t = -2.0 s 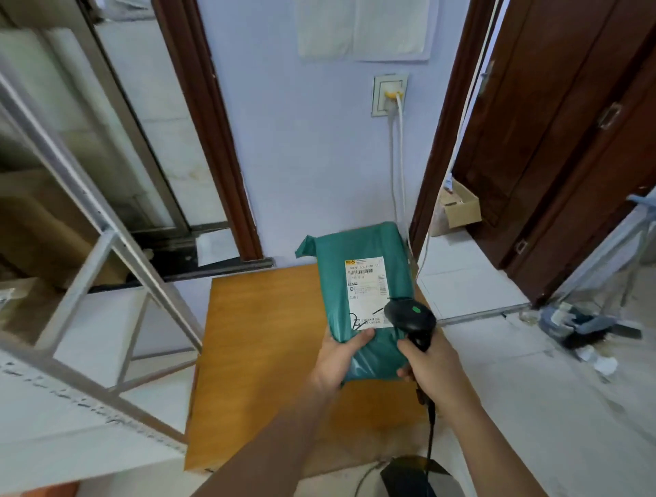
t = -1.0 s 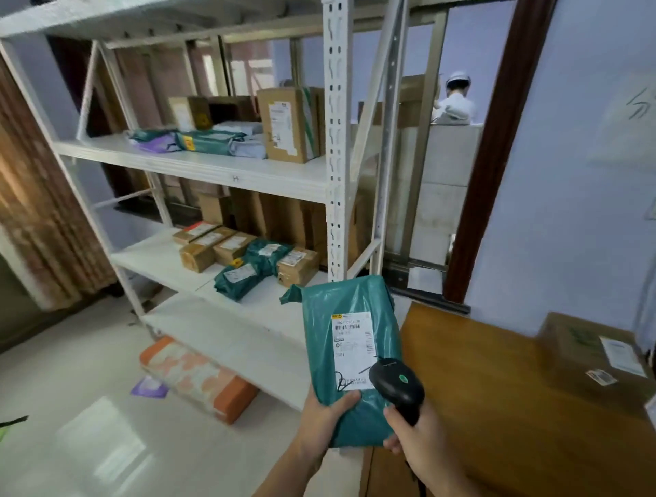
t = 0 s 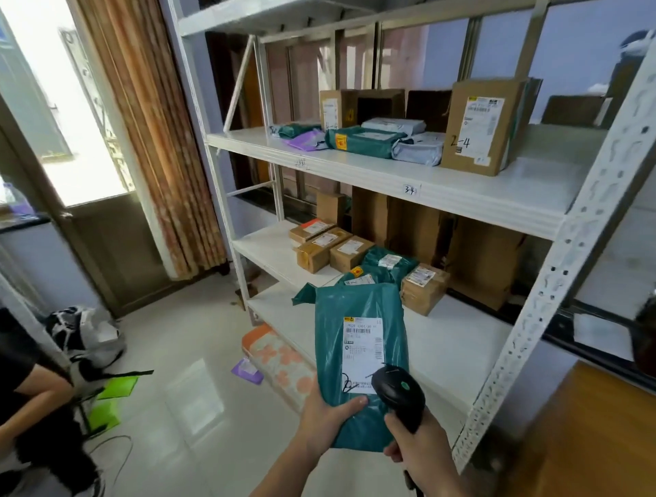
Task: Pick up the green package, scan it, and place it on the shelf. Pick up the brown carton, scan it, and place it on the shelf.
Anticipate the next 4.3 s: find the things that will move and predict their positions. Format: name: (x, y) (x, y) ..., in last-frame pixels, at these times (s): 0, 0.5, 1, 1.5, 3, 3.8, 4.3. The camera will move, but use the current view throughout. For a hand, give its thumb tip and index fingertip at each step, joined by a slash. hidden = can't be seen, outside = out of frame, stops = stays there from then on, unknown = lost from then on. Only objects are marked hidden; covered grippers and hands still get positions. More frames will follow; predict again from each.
green plastic package with white label: (360, 361) (369, 318) (404, 297) (454, 313) (457, 301) (444, 297) (444, 297)
black handheld barcode scanner: (399, 390) (396, 330) (420, 307) (463, 320) (468, 298) (424, 310) (504, 422)
left hand: (368, 406)/(346, 374) (373, 344)/(354, 329) (397, 313)/(377, 303) (447, 325)/(429, 316) (442, 291)/(416, 281) (437, 331)/(454, 319) (522, 422)/(556, 391)
right hand: (386, 418)/(394, 405) (387, 348)/(393, 342) (407, 317)/(416, 315) (451, 331)/(454, 330) (457, 308)/(466, 301) (406, 324)/(405, 323) (469, 427)/(472, 434)

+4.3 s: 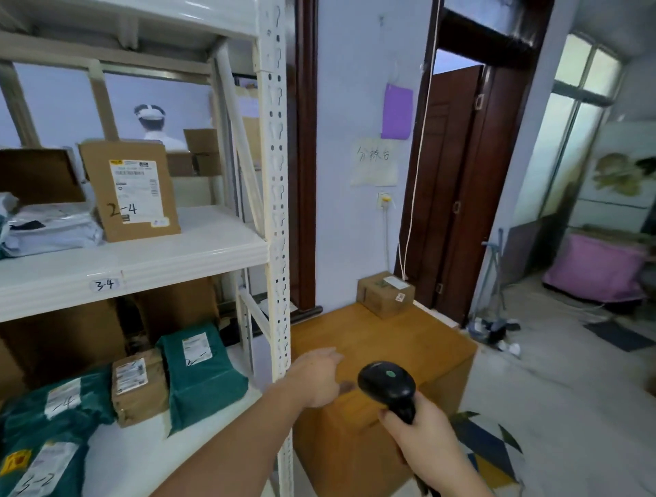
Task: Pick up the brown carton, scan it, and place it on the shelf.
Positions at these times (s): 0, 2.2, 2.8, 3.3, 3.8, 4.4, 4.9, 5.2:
brown carton with green leaf logo: (385, 293) (385, 293) (385, 293) (386, 293) (396, 302) stops
black handheld barcode scanner: (387, 384) (436, 268) (427, 273) (425, 270) (424, 271) stops
left hand: (356, 382)/(341, 348) (403, 288)/(394, 295) unknown
right hand: (381, 412)/(386, 413) (436, 277)/(436, 274) (425, 280)/(426, 278) (422, 276)/(423, 274) (423, 278)/(425, 277) stops

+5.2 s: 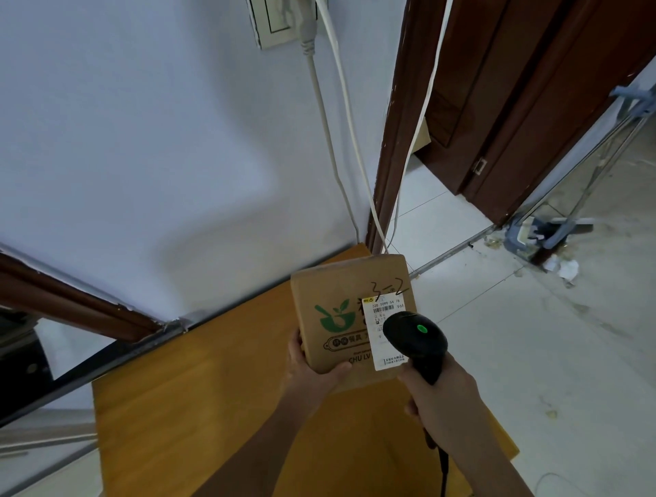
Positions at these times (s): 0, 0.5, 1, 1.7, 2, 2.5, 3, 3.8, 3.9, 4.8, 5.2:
brown carton with green leaf logo: (354, 323) (354, 322) (355, 323) (356, 327) (356, 329) (374, 340) (382, 351) (338, 435) (326, 458) outside outside
black handheld barcode scanner: (416, 337) (413, 333) (404, 331) (413, 343) (418, 355) (425, 363) (488, 382) (447, 416) (443, 425) hidden hidden
left hand: (350, 368)/(301, 325) (351, 367)/(300, 325) (352, 369)/(302, 325) (353, 373)/(301, 329) (354, 375)/(300, 329) (351, 390)/(310, 353) (341, 396)/(320, 294) outside/(262, 375) outside/(241, 379) outside unknown
right hand: (402, 370)/(407, 370) (398, 363)/(403, 366) (392, 363)/(396, 363) (399, 376)/(404, 375) (403, 391)/(410, 393) (412, 399)/(420, 401) (457, 396)/(462, 395) (423, 446)/(427, 445) (416, 459)/(421, 456) unknown

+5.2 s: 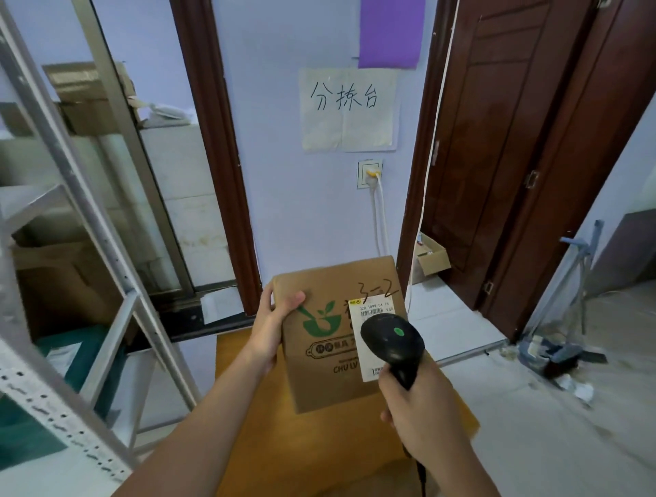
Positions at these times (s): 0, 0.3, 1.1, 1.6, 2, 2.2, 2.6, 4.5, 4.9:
brown carton with green leaf logo: (341, 333) (341, 354) (335, 354) (331, 346) (327, 334) (325, 327) (319, 325) (272, 388) outside
black handheld barcode scanner: (393, 340) (399, 371) (418, 390) (404, 376) (391, 361) (386, 351) (373, 339) hidden outside
left hand: (307, 296)/(292, 282) (303, 319)/(287, 296) (296, 326)/(270, 297) (295, 320)/(269, 291) (293, 307)/(261, 281) (290, 302)/(260, 274) (285, 300)/(253, 271) (228, 375)/(181, 339) outside
right hand: (378, 372)/(384, 368) (383, 406)/(387, 390) (398, 430)/(404, 424) (387, 409)/(394, 402) (377, 390)/(386, 369) (371, 380)/(381, 361) (357, 370)/(366, 347) unknown

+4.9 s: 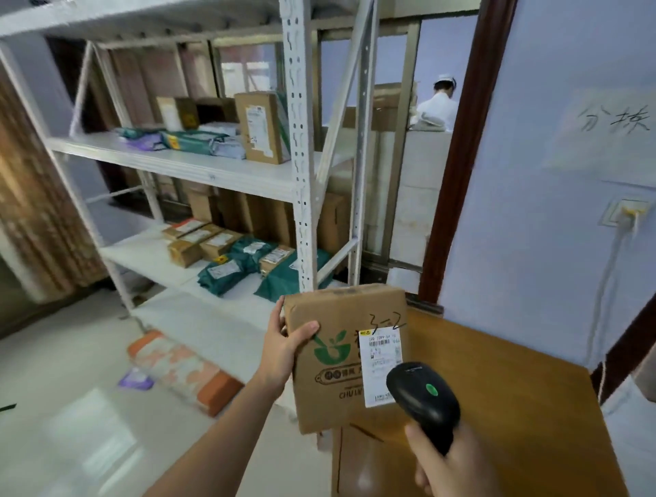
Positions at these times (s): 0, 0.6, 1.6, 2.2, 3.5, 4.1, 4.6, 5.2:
brown carton with green leaf logo: (346, 356) (141, 346) (45, 271) (15, 249) (107, 228) (134, 238) (153, 238) (156, 235)
black handheld barcode scanner: (424, 397) (144, 376) (76, 245) (29, 215) (94, 206) (98, 203) (103, 210) (112, 201)
left hand: (321, 327)/(292, 297) (65, 326)/(42, 308) outside outside (82, 198)/(82, 203) (118, 209)/(122, 219) (133, 215)/(139, 221) (134, 229)/(142, 218)
right hand: (398, 457)/(406, 445) (110, 417)/(137, 385) (71, 262)/(76, 262) (23, 226)/(27, 224) (84, 210)/(95, 211) (90, 206)/(97, 203) (94, 216)/(94, 211) (103, 206)/(104, 205)

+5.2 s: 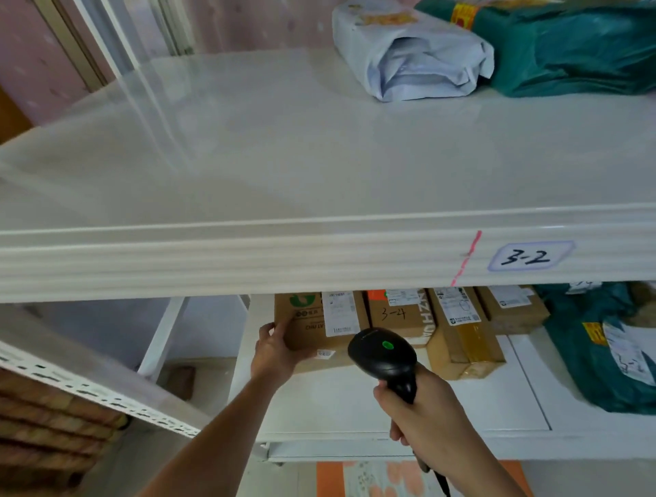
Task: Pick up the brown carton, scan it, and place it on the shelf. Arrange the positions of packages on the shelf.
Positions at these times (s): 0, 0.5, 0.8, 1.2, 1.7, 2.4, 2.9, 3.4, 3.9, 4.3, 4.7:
brown carton with green leaf logo: (320, 326) (322, 326) (325, 300) (318, 298) stops
black handheld barcode scanner: (383, 355) (394, 331) (404, 380) outside hidden hidden hidden hidden hidden hidden hidden
left hand: (316, 351)/(290, 311) (300, 336)/(296, 317) (317, 349)/(315, 309) (387, 373)/(361, 313) outside unknown
right hand: (379, 391)/(379, 387) (392, 367)/(393, 364) (394, 428)/(396, 428) outside unknown

